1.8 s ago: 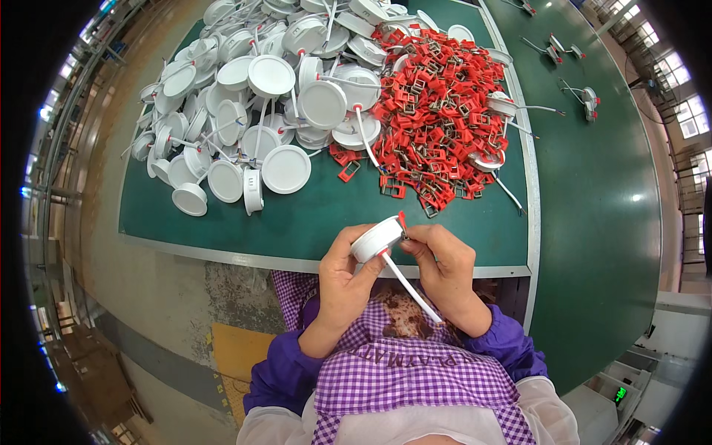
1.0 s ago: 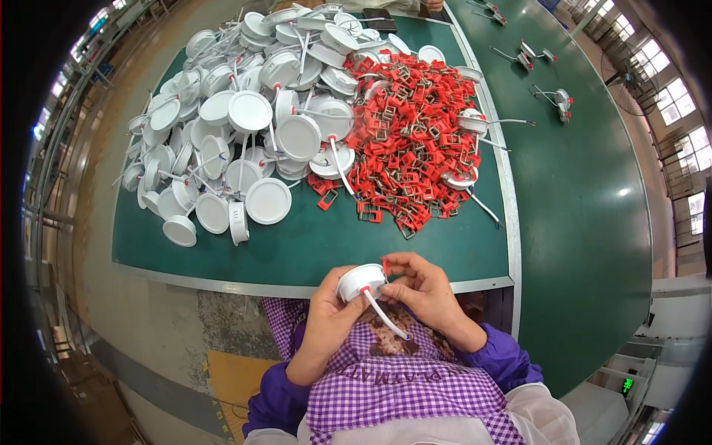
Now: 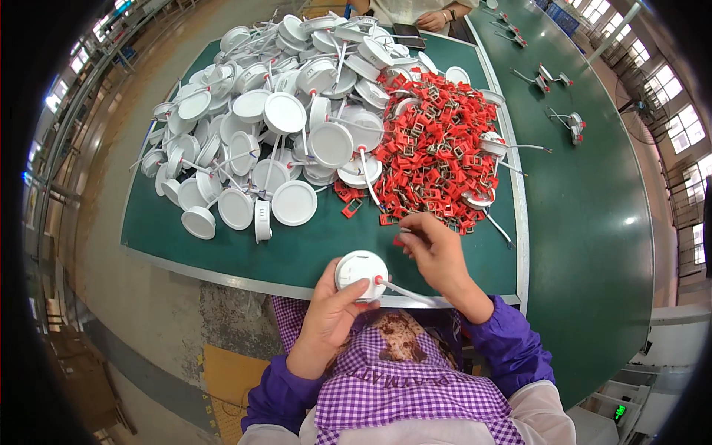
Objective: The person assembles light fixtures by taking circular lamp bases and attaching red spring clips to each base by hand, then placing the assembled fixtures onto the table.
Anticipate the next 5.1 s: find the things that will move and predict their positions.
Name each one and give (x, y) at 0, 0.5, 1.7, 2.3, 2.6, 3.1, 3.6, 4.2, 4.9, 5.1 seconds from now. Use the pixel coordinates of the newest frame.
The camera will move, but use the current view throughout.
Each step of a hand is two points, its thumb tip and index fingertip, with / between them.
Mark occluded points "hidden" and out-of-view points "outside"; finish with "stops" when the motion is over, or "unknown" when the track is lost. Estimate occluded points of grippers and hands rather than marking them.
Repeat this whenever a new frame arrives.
white round lamp base with cable: (362, 275) (365, 266) (395, 282) (493, 255) (603, 191) stops
white round lamp base with cable: (294, 202) (294, 202) (294, 202) (294, 202) (302, 198) (302, 211) (347, 275) (361, 273) (380, 272) (381, 275)
red spring clip: (399, 239) (391, 254) (411, 262) (502, 240) hidden hidden hidden hidden hidden hidden
red spring clip: hidden hidden hidden hidden hidden hidden hidden (423, 239) (406, 260) (405, 264)
left hand: (363, 278)/(361, 257) (379, 275)/(369, 257) (401, 291)/(392, 275) (366, 259)/(354, 221) (309, 222)/(311, 178) (314, 231)/(284, 175) (347, 269)/(349, 240) (355, 268)/(354, 253) (388, 273)/(379, 259) (389, 275)/(381, 259)
right hand: (404, 237)/(401, 225) (403, 264)/(401, 255) (416, 285)/(413, 249) (500, 257)/(506, 233) (494, 248)/(503, 230) (426, 265)/(429, 249) (413, 285)/(413, 275) (436, 261)/(431, 248) (414, 262)/(411, 255) (411, 265)/(407, 260)

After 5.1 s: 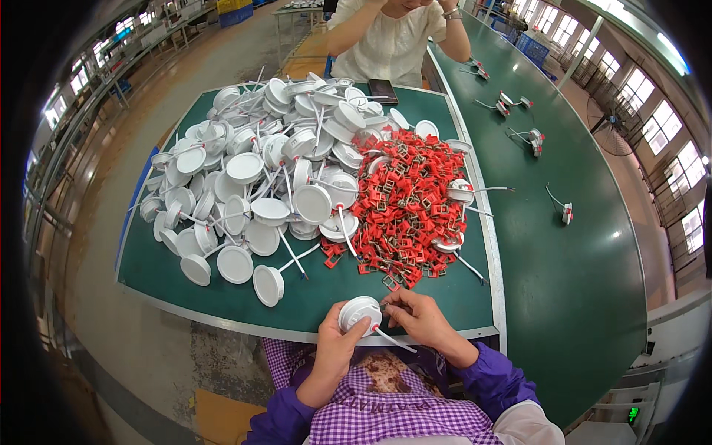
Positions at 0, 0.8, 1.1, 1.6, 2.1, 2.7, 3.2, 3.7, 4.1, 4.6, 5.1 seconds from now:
white round lamp base with cable: (360, 316) (358, 305) (362, 314) (363, 311) (365, 310) (361, 307) (364, 310) (370, 327) (349, 332) (324, 311) (344, 317)
red spring clip: (384, 306) (377, 292) (378, 295) (380, 300) (379, 300) (377, 297) (382, 297) (392, 312) (345, 319) hidden hidden
left hand: (369, 316)/(361, 303) (372, 308)/(364, 293) (376, 318)/(368, 303) (375, 315)/(366, 304) (376, 314)/(368, 304) (371, 309)/(362, 297) (378, 316)/(369, 305) (383, 334)/(377, 320) (357, 338)/(354, 308) (304, 313)/(308, 302) (339, 322)/(334, 311)
right hand: (389, 307)/(386, 303) (390, 310)/(386, 296) (391, 312)/(387, 300) (394, 317)/(389, 306) (391, 316)/(386, 307) (391, 311)/(389, 302) (393, 313)/(392, 304) (392, 327)/(397, 298) (380, 314)/(378, 297) (396, 304)/(398, 298) (394, 301)/(398, 293)

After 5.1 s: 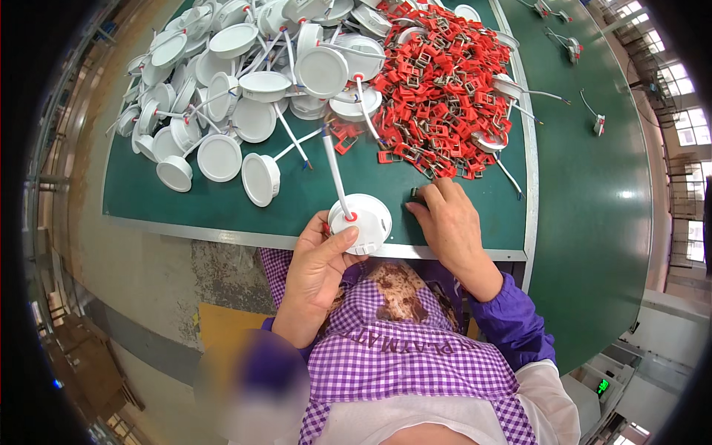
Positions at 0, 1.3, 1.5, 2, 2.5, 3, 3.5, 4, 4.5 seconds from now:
white round lamp base with cable: (359, 224) (383, 238) (374, 224) (377, 207) (382, 222) (403, 244) (601, 157) stops
white round lamp base with cable: (260, 179) (260, 179) (260, 179) (260, 179) (260, 179) (260, 179) (269, 174) (280, 198) (382, 222)
red spring clip: (417, 192) (414, 236) (412, 206) (403, 196) (408, 204) (431, 225) hidden hidden hidden
red spring clip: hidden hidden hidden hidden hidden hidden hidden (401, 153) (410, 212)
left hand: (351, 229)/(345, 213) (380, 246)/(375, 217) (372, 226)/(365, 207) (388, 218)/(375, 199) (390, 237)/(384, 214) (412, 262)/(407, 236) (284, 183)/(265, 148) (271, 200)/(261, 178) (367, 218)/(374, 196)
right hand: (419, 204)/(425, 194) (417, 236)/(405, 231) (421, 218)/(414, 212) (412, 217)/(415, 205) (411, 226)/(413, 205) (429, 247)/(432, 209) (505, 186)/(508, 169) (411, 158)/(414, 152) (415, 213)/(409, 201)

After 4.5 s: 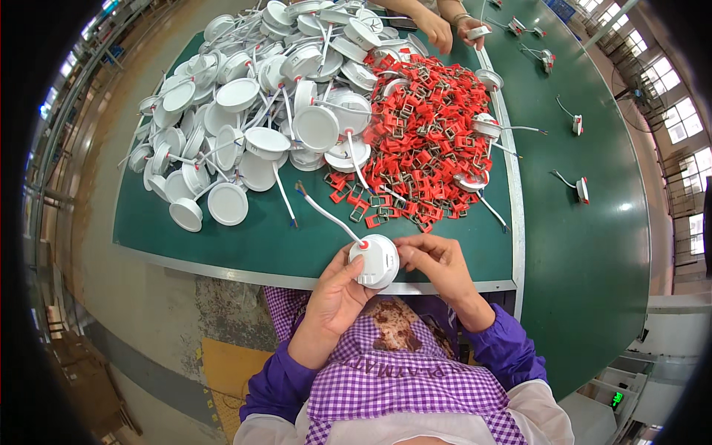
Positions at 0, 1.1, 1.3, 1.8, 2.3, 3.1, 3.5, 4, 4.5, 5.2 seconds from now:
white round lamp base with cable: (374, 261) (363, 254) (359, 251) (363, 252) (363, 271) (334, 260) (348, 257) (362, 252) (366, 258) (462, 245)
red spring clip: (399, 251) (394, 245) (385, 242) (387, 240) (389, 256) (363, 270) hidden hidden hidden hidden
red spring clip: hidden hidden hidden hidden hidden hidden (398, 204) (378, 236) (386, 240) (489, 228)
left hand: (359, 259)/(366, 239) (369, 259)/(357, 242) (369, 260)/(353, 243) (372, 263)/(355, 246) (373, 284)/(362, 263) (339, 269)/(331, 245) (356, 269)/(348, 248) (377, 259)/(367, 245) (382, 268)/(374, 250) (414, 264)/(407, 222)
right hand: (404, 252)/(398, 242) (409, 248)/(407, 239) (399, 257)/(398, 246) (392, 258)/(394, 250) (393, 270)/(396, 249) (377, 214)/(389, 210) (400, 214)/(407, 210) (397, 252)/(393, 239) (399, 263)/(394, 250) (493, 245)/(495, 219)

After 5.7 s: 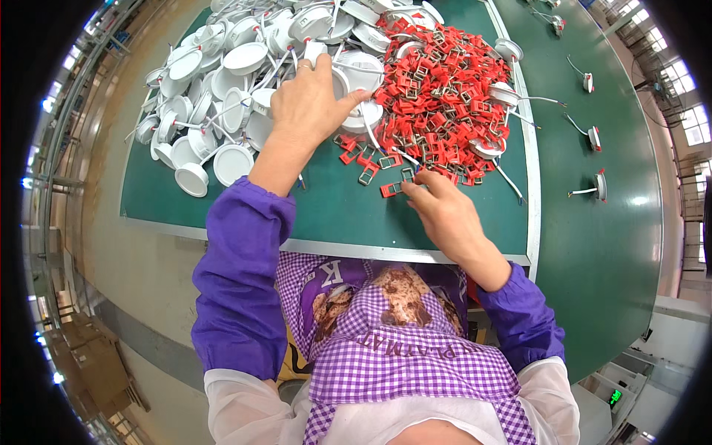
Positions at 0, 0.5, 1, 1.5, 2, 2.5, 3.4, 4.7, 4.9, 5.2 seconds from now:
white round lamp base with cable: (332, 85) (301, 151) (363, 201) (382, 204) (391, 207) (394, 237) (343, 234) (366, 223) (370, 223) (377, 231)
red spring clip: (392, 189) (402, 198) (409, 184) (400, 191) (409, 186) (418, 213) hidden hidden hidden hidden
red spring clip: hidden hidden hidden hidden hidden hidden (363, 180) (374, 206) (379, 207) (387, 216)
left hand: (358, 95)/(323, 66) (306, 164)/(296, 122) (371, 215)/(353, 179) (393, 212)/(381, 185) (397, 216)/(392, 188) (403, 247)/(402, 217) (347, 245)/(337, 223) (379, 229)/(369, 212) (382, 233)/(374, 216) (389, 244)/(382, 226)
right hand: (422, 201)/(414, 187) (411, 209)/(415, 201) (417, 191)/(421, 187) (411, 214)/(411, 200) (418, 210)/(418, 198) (419, 241)/(419, 204) (374, 190)/(377, 184) (396, 224)/(389, 214) (397, 226)/(394, 217) (400, 233)/(401, 210)

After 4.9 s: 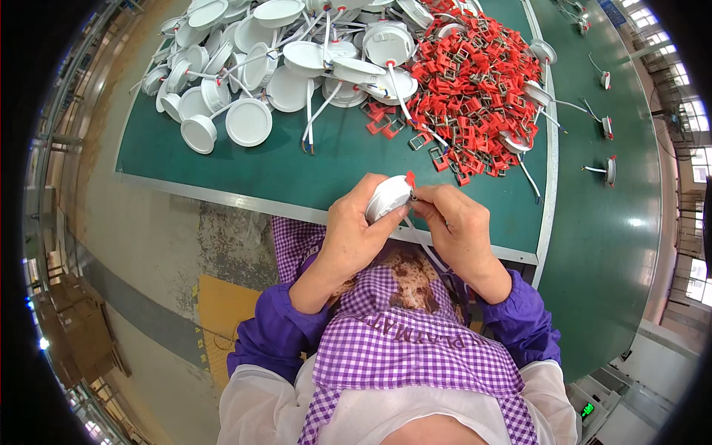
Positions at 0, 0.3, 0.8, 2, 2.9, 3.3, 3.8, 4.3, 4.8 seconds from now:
white round lamp base with cable: (388, 198) (394, 208) (425, 230) (629, 200) stops
white round lamp base with cable: (306, 58) (306, 58) (306, 58) (276, 69) (367, 136) (396, 172) (400, 173) (405, 197) (416, 197)
red spring clip: (411, 181) (417, 193) (453, 209) (633, 190) stops
red spring clip: hidden hidden hidden hidden (426, 139) (430, 164) (426, 164) (430, 184) (439, 184)
left hand: (402, 210)/(396, 191) (408, 222)/(403, 203) (440, 240)/(438, 217) (271, 87)/(247, 53) (355, 150)/(351, 128) (401, 177)/(389, 165) (412, 184)/(402, 162) (414, 208)/(404, 186) (422, 210)/(415, 183)
right hand: (421, 205)/(419, 195) (422, 212)/(426, 188) (449, 234)/(454, 197) (414, 157)/(415, 153) (432, 148)/(437, 148) (436, 175)/(441, 167) (431, 187)/(434, 177) (431, 203)/(444, 170) (436, 199)/(437, 176)

